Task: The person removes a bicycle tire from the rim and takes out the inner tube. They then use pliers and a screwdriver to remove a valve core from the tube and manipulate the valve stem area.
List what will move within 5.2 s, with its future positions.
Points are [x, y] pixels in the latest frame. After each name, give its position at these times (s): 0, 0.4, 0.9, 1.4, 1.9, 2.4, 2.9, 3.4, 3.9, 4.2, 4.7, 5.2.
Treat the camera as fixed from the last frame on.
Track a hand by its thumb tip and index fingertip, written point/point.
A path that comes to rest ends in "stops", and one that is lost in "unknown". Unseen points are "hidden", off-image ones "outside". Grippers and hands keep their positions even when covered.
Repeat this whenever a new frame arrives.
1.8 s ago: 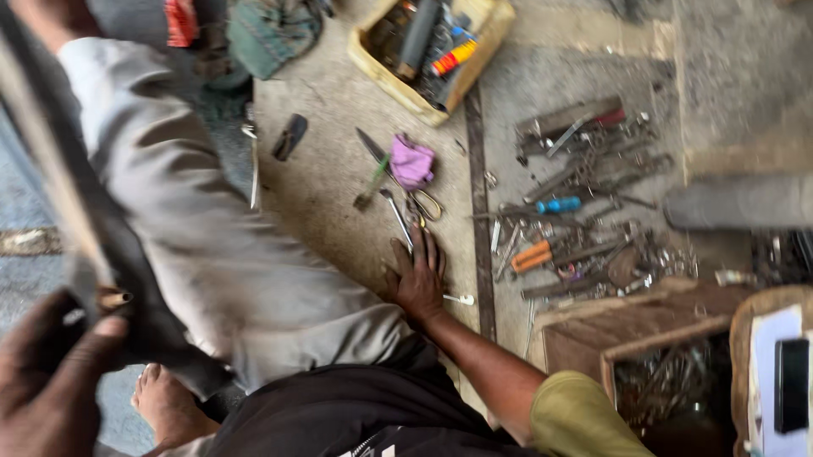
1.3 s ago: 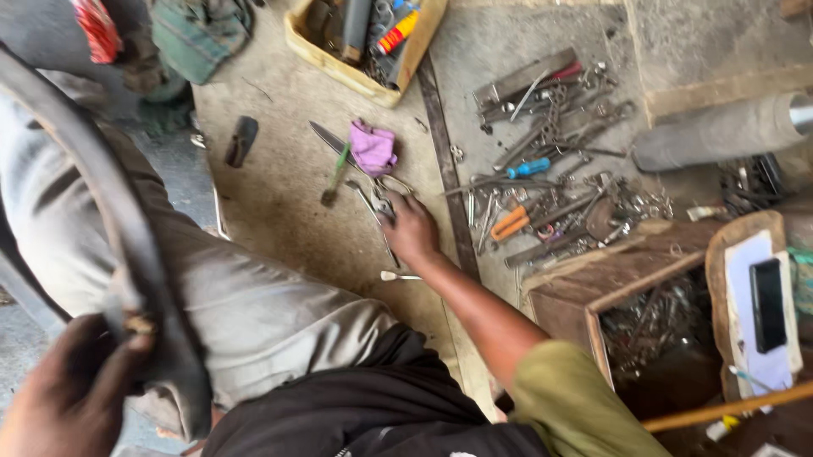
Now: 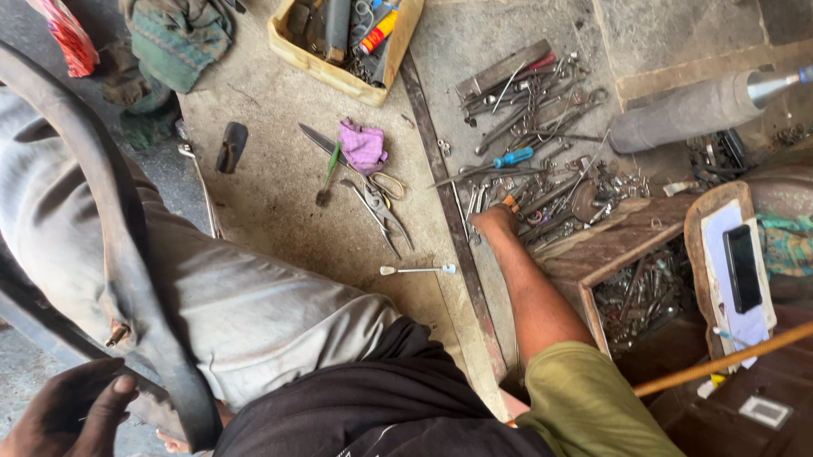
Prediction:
grey rubber bicycle inner tube: [130, 305] [130, 305] [130, 305] [130, 305] [130, 305] [165, 291] [145, 278] [86, 335] [84, 285] [92, 293] [72, 324] [71, 321]
metal slip-joint pliers: [386, 216] [386, 216] [374, 219] [376, 207] [140, 408] [137, 406] [40, 367] [64, 415] [56, 321] [57, 331] outside [64, 439]
small silver spanner: [476, 209] [455, 192] [360, 194] [365, 172] [132, 315] [176, 224] [146, 234] [111, 246] [73, 258] [53, 251] [100, 263] [112, 255]
left hand: [128, 380]/[115, 374] [128, 390]/[114, 378] [87, 441]/[78, 430] [89, 456]/[74, 439] [169, 449]/[140, 397] [129, 433]/[87, 419] [49, 382]/[15, 376] [54, 406]/[38, 383] [96, 311]/[56, 323] [92, 324]/[60, 328] outside/[65, 435] outside
right hand: [472, 218]/[491, 217] [454, 205]/[450, 189] [360, 202]/[361, 183] [361, 191]/[374, 173] [84, 364]/[69, 364] [126, 220]/[148, 204] [203, 228]/[138, 220] [114, 315]/[66, 298] [68, 270]/[43, 260] [51, 276]/[43, 264] [56, 295]/[53, 286] [79, 288]/[54, 283]

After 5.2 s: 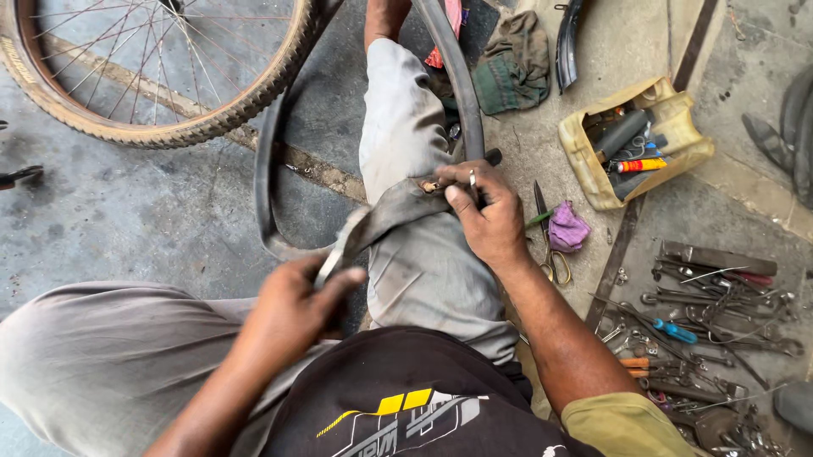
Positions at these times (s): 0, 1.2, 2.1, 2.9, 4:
grey rubber bicycle inner tube: [417, 197] [416, 194] [402, 202] [396, 201] [393, 204]
metal slip-joint pliers: [338, 254] [374, 262] [412, 239] stops
small silver spanner: [473, 183] [446, 168] [433, 179] stops
left hand: [355, 274]/[337, 288] [379, 291]/[394, 302] [404, 254]/[412, 281] [404, 236]/[417, 275] [402, 239]/[425, 271]
right hand: [449, 186]/[443, 173] [442, 171]/[442, 160] [435, 178]/[436, 167] [439, 179]/[437, 169] [431, 183]/[433, 171]

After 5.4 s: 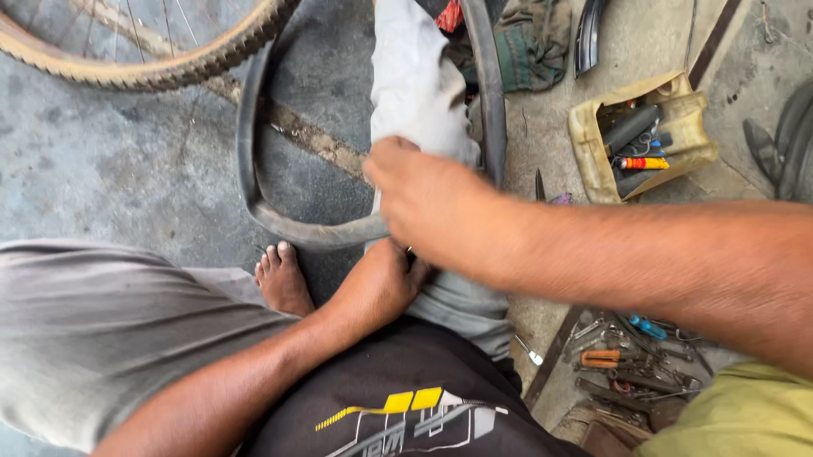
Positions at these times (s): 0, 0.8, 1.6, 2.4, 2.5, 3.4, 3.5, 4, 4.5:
grey rubber bicycle inner tube: [362, 230] [422, 199] [424, 200] [432, 206] stops
small silver spanner: hidden [474, 184] [500, 151] [487, 180] [497, 171] [529, 166] [519, 176] [495, 172] [523, 181]
left hand: [446, 254]/[437, 250] [444, 259]/[418, 274] [447, 256]/[427, 267] stops
right hand: [403, 187]/[396, 166] [483, 187]/[481, 180] [491, 162]/[491, 146] [483, 194]/[490, 169] [488, 190]/[505, 155] [542, 144]/[531, 155] [532, 160]/[521, 172] [471, 188]/[487, 192] [534, 168]/[523, 177]

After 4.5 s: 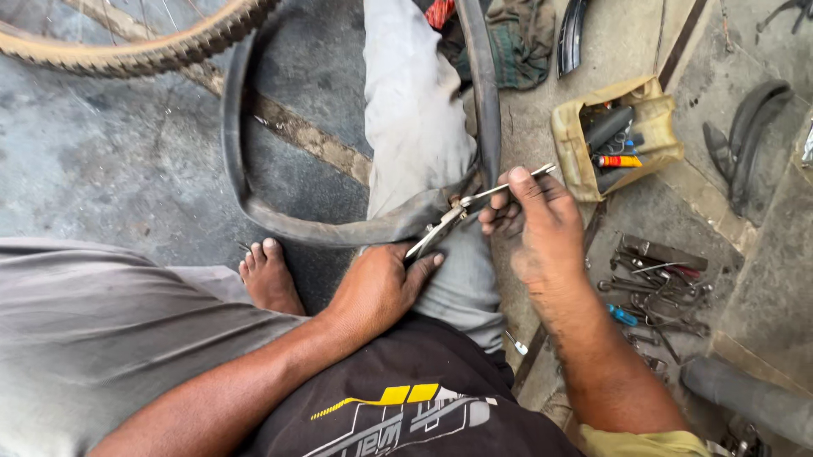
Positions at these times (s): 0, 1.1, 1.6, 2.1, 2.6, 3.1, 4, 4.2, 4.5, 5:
small silver spanner: [508, 185] [499, 182] [524, 163] [502, 179] [505, 181] [521, 187] [512, 182] [502, 189] [503, 197] [466, 212]
right hand: [518, 173]/[508, 182] [496, 173]/[492, 181] [522, 153]/[514, 168] [497, 170]/[491, 185] [512, 172]/[501, 182] [505, 191]/[497, 191] [512, 172]/[501, 182] [509, 178]/[494, 187] [484, 196]/[482, 200] [458, 218]/[470, 211]

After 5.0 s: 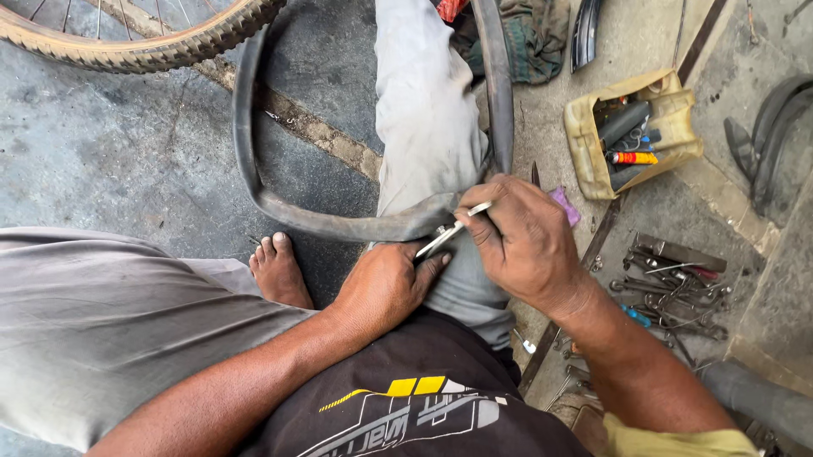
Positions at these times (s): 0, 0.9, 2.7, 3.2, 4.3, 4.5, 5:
grey rubber bicycle inner tube: [432, 211] [480, 150] [480, 150] [490, 150] [481, 153] [458, 167] [450, 168]
metal slip-joint pliers: [438, 240] [534, 240] [557, 263] stops
small silver spanner: [474, 212] [596, 209] hidden hidden hidden hidden hidden
left hand: [447, 261]/[432, 264] [473, 286]/[489, 271] [294, 78]/[297, 73] [304, 100]/[310, 103] [459, 201]/[454, 183] [443, 184]/[457, 203] [450, 201]/[443, 172]
right hand: [466, 218]/[479, 212] [571, 205]/[562, 209] [447, 103]/[437, 78] [359, 175]/[344, 152] [490, 174]/[490, 161] [477, 208]/[482, 197] [464, 220]/[475, 188]

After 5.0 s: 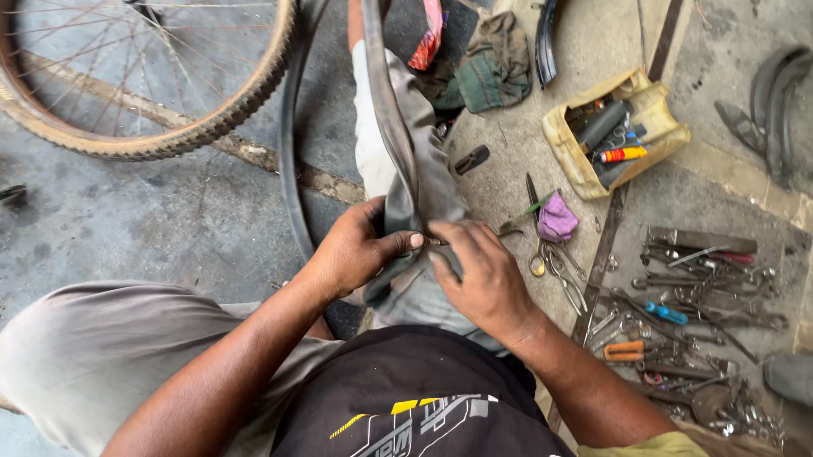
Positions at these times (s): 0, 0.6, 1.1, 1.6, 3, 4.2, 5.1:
grey rubber bicycle inner tube: [404, 216] [460, 206] [444, 206] [401, 209] [412, 203] [429, 196] [405, 202]
left hand: [420, 241]/[414, 217] [426, 244]/[418, 228] [424, 241]/[411, 235] [430, 239]/[420, 220] [426, 227]/[416, 213] [424, 225]/[412, 217] [419, 233]/[416, 217]
right hand: [436, 256]/[437, 227] [442, 248]/[449, 226] [443, 238]/[444, 220] [441, 243]/[442, 215] [441, 232]/[441, 204] [436, 227]/[439, 214] [432, 239]/[433, 225]

